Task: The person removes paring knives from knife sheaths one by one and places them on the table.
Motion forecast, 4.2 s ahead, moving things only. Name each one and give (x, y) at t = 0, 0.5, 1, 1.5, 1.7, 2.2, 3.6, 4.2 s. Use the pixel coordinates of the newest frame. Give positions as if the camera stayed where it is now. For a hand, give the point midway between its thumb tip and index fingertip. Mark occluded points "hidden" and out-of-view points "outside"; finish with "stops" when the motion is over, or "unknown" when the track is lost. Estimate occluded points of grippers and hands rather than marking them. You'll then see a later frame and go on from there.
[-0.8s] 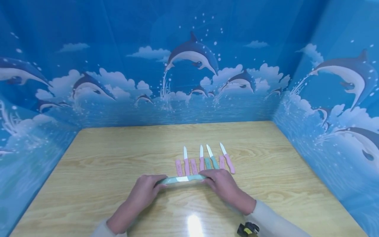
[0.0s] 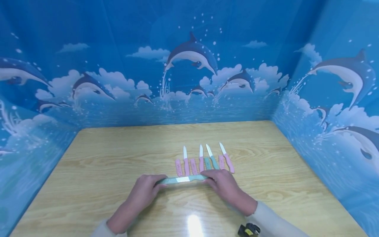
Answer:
teal-handled paring knife: (192, 178) (193, 177) (194, 178) (198, 170) (198, 171) (199, 170) (204, 165) (208, 165)
teal knife sheath: (169, 181) (169, 181) (168, 181) (164, 178) (162, 179) stops
right hand: (200, 179) (202, 179) (202, 179) (207, 173) (208, 172) (208, 172) (208, 172) (205, 177)

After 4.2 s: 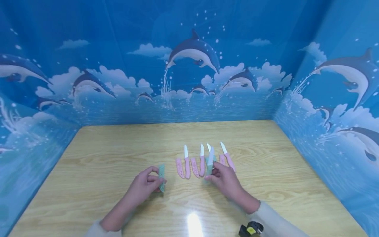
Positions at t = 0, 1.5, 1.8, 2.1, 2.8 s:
teal-handled paring knife: (210, 165) (202, 163) (192, 158) (182, 156) (170, 164)
teal knife sheath: (162, 178) (162, 173) (162, 169) stops
left hand: (162, 178) (159, 171) (160, 168) stops
right hand: (206, 177) (201, 174) (191, 167) (181, 163) (169, 165)

